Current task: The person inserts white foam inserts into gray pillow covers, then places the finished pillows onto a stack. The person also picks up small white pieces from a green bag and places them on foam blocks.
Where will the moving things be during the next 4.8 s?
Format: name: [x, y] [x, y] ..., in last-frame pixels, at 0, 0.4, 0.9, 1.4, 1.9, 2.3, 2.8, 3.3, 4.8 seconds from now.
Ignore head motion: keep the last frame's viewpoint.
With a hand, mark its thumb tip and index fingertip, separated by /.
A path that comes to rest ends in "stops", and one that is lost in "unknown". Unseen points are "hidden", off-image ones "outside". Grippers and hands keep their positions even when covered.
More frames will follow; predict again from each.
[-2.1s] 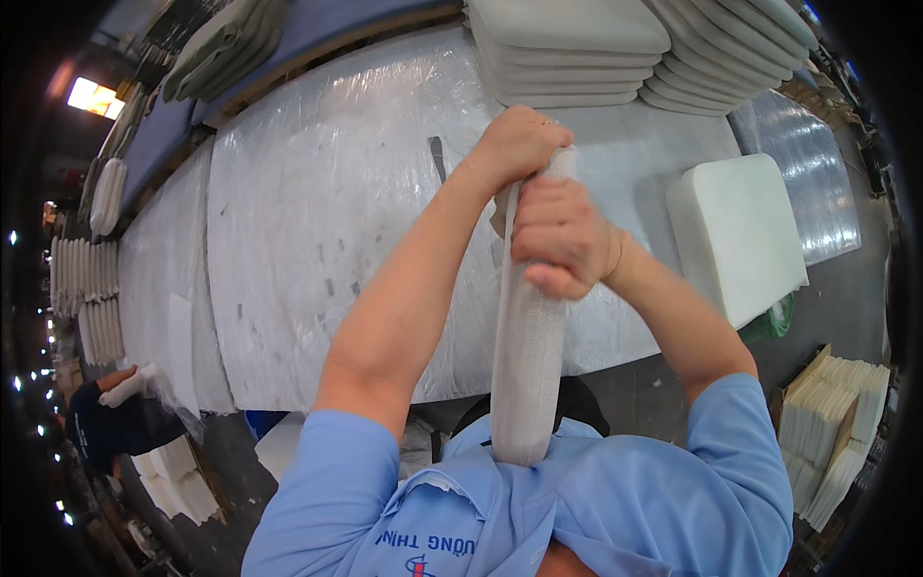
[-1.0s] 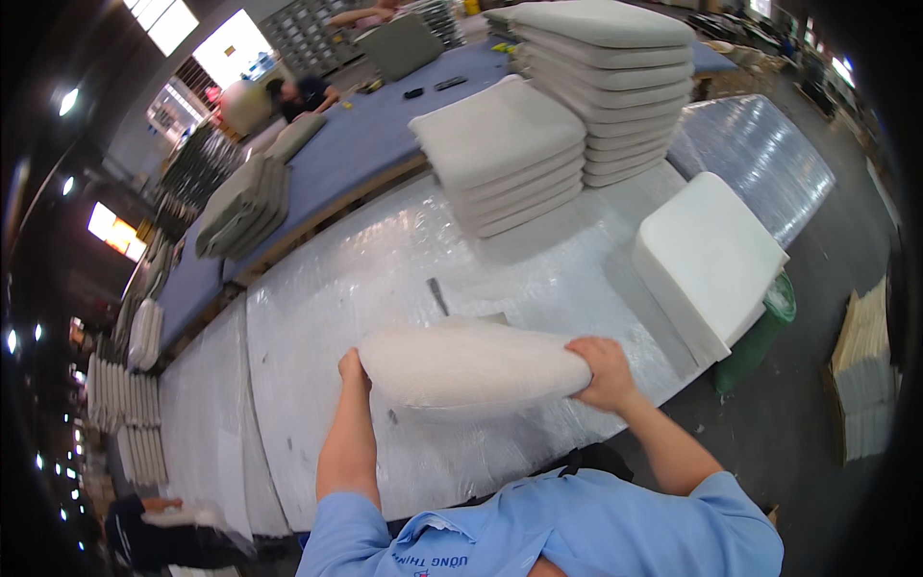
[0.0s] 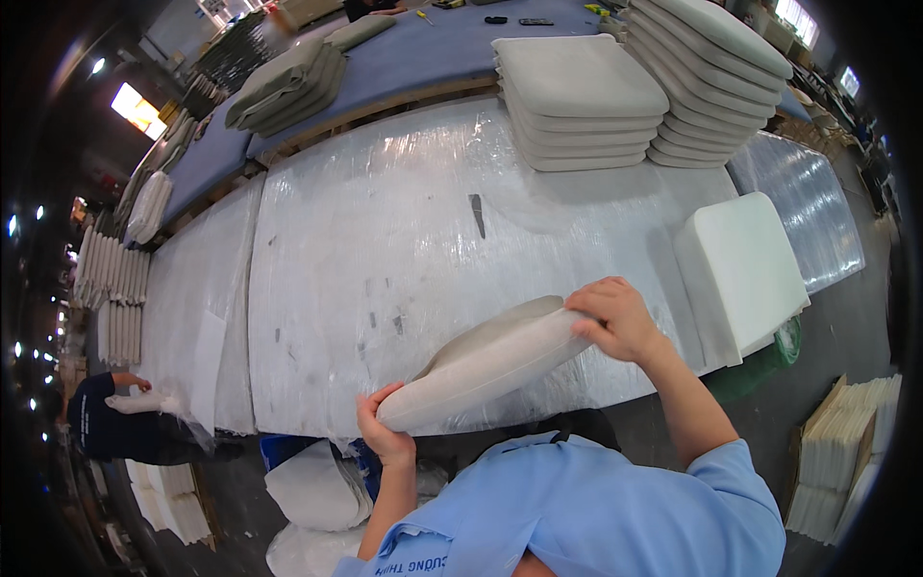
gray covered pillow: [487, 366] [503, 353] [498, 362] [532, 311] [543, 333] [542, 312] [542, 304] [557, 303] [546, 304]
left hand: [358, 399]/[395, 388] [345, 396]/[383, 386] [354, 412]/[384, 403] [444, 404]/[457, 392] [532, 367]/[521, 312] [542, 363]/[522, 294] [549, 355]/[523, 288] [538, 262]/[523, 228] [543, 177]/[555, 190]
right hand: [574, 330]/[573, 312] [613, 271]/[572, 294] [584, 295]/[557, 311] [625, 224]/[579, 250] [555, 264]/[553, 272] [578, 213]/[595, 176] [556, 162]/[556, 170] [564, 163]/[567, 173] [544, 141]/[552, 164]

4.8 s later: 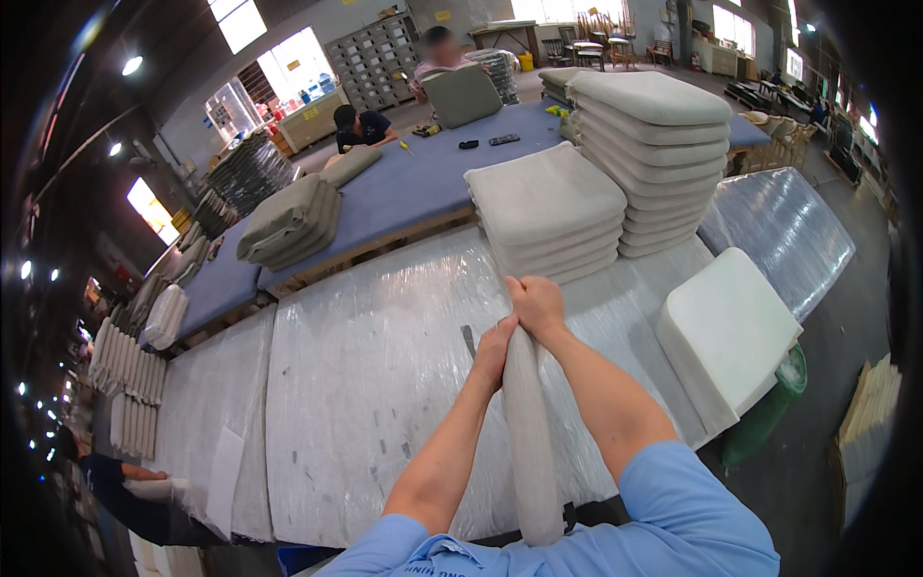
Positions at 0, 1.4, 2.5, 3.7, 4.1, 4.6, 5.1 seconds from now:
gray covered pillow: [529, 421] [521, 424] [530, 418] [546, 423] [540, 421] [539, 425] [547, 435]
right hand: [509, 278]/[520, 296] [503, 289]/[504, 292] [500, 298]/[510, 310] [515, 286]/[517, 290] [509, 296]/[514, 299] [510, 294]/[515, 299] [515, 302]/[518, 303]

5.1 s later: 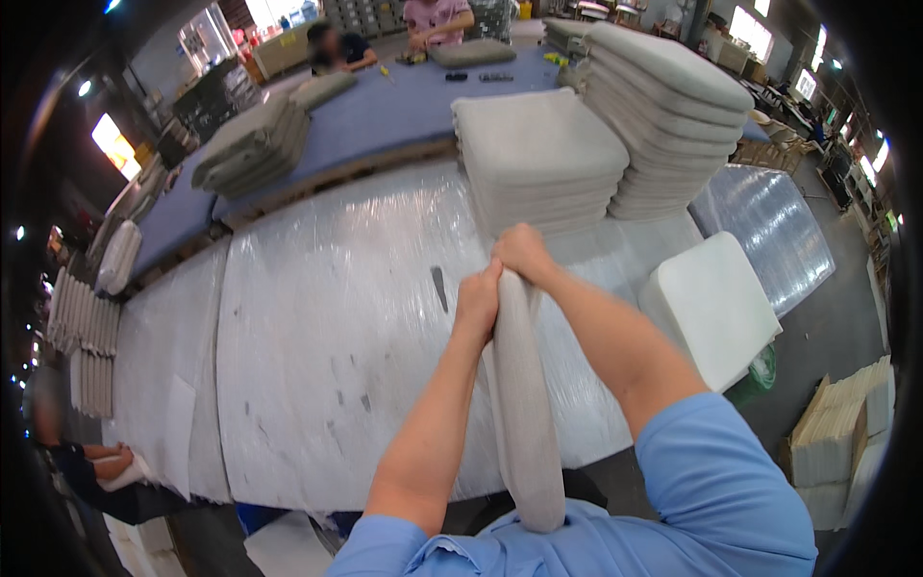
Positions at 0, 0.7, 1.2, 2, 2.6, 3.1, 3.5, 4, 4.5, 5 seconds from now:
gray covered pillow: [525, 397] [525, 397] [512, 387] [525, 389] [536, 398] [553, 397] [557, 393] [557, 383] [515, 408] [494, 368]
left hand: [495, 251]/[509, 271] [500, 258]/[511, 275] [492, 250]/[500, 267] [518, 260]/[525, 274] [527, 256]/[533, 271] [559, 261]/[563, 272] [568, 260]/[571, 270] [470, 390]/[468, 400] [426, 436]/[424, 435] [483, 489]/[447, 443]
right hand: [498, 244]/[500, 245] [497, 261]/[503, 261] [484, 255]/[494, 254] [556, 266]/[557, 267] [522, 345]/[515, 339] [577, 339]/[590, 297] [565, 322]/[590, 268] [614, 301]/[628, 267] [608, 355]/[608, 353] [514, 368]/[510, 369]

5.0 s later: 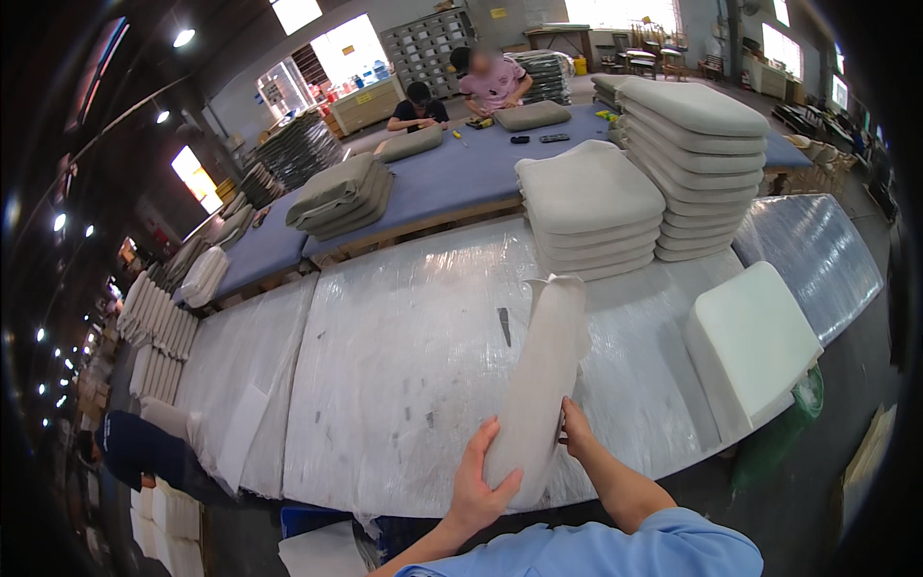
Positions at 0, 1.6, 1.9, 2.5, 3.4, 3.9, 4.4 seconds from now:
gray covered pillow: [542, 387] [572, 392] [569, 398] [567, 398] [568, 413] [561, 415] [537, 410]
left hand: [517, 474]/[492, 428] [554, 482]/[553, 428] [561, 333]/[558, 314] [580, 300]/[585, 298] [582, 284]/[586, 308] [577, 290]/[585, 306] [523, 296]/[538, 304]
right hand: [564, 396]/[563, 401] [594, 282]/[597, 284] [604, 271]/[601, 289] [596, 266]/[596, 285] [586, 290]/[589, 292] [578, 297]/[582, 300] [595, 318]/[597, 329]

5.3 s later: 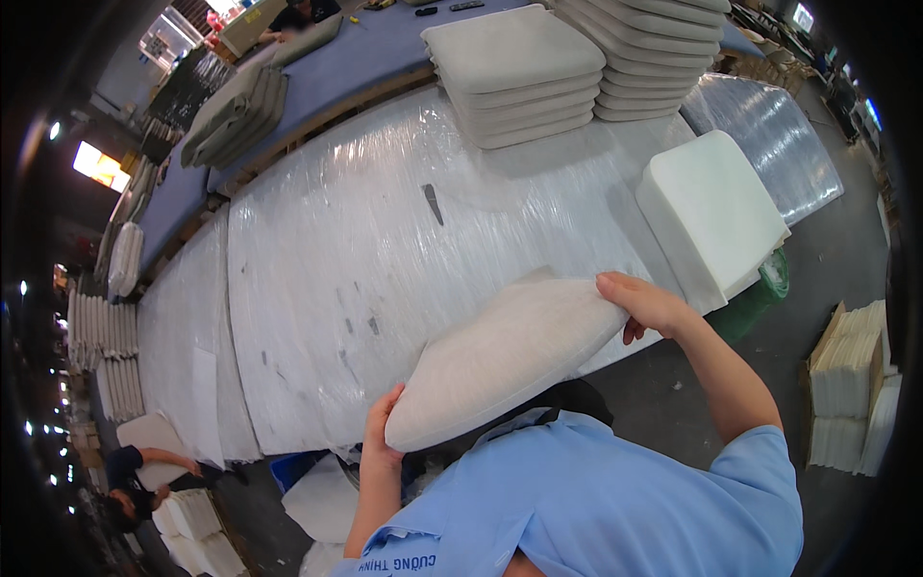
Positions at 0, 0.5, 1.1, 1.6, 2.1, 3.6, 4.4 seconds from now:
gray covered pillow: [505, 358] [515, 373] [532, 389] [516, 365] [490, 316] [540, 248] [526, 34]
left hand: [400, 391]/[419, 386] [467, 397]/[459, 376] [463, 356]/[451, 350] [398, 432]/[419, 419] [341, 359]/[378, 341] [400, 315]/[416, 300] [486, 114]/[461, 117]
right hand: [603, 286]/[599, 288] [569, 359]/[574, 325] [528, 329]/[537, 304] [622, 298]/[604, 318] [625, 229]/[577, 254] [656, 223]/[633, 227] [639, 117]/[634, 126]

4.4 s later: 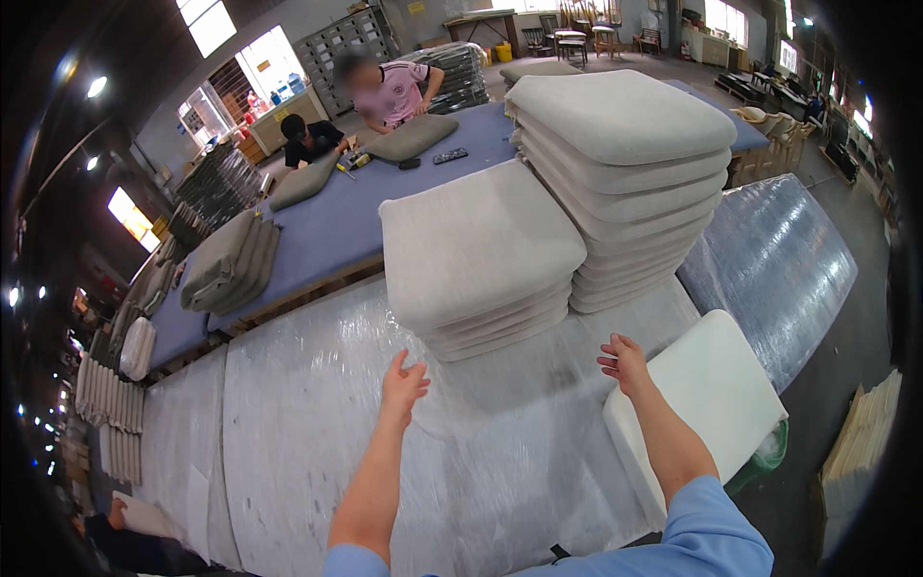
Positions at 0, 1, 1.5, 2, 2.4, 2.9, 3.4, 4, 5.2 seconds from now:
white foam insert: [707, 401] [707, 401] [707, 401] [707, 401] [707, 401] [684, 418] [692, 416] [613, 491] [537, 527]
left hand: [424, 358]/[406, 349] [407, 294]/[395, 294] [486, 488]/[476, 472] [433, 525]/[433, 513] outside/[478, 571] [631, 506]/[615, 500] [666, 479]/[658, 468] [549, 546]/[545, 527] [583, 526]/[580, 512]
right hand: [610, 327]/[608, 329] [544, 236]/[563, 243] [540, 428]/[540, 433] [652, 551]/[655, 555] [628, 556]/[630, 553] [765, 391]/[767, 387] [755, 385]/[755, 385] [711, 474]/[712, 467] [724, 526]/[723, 525]

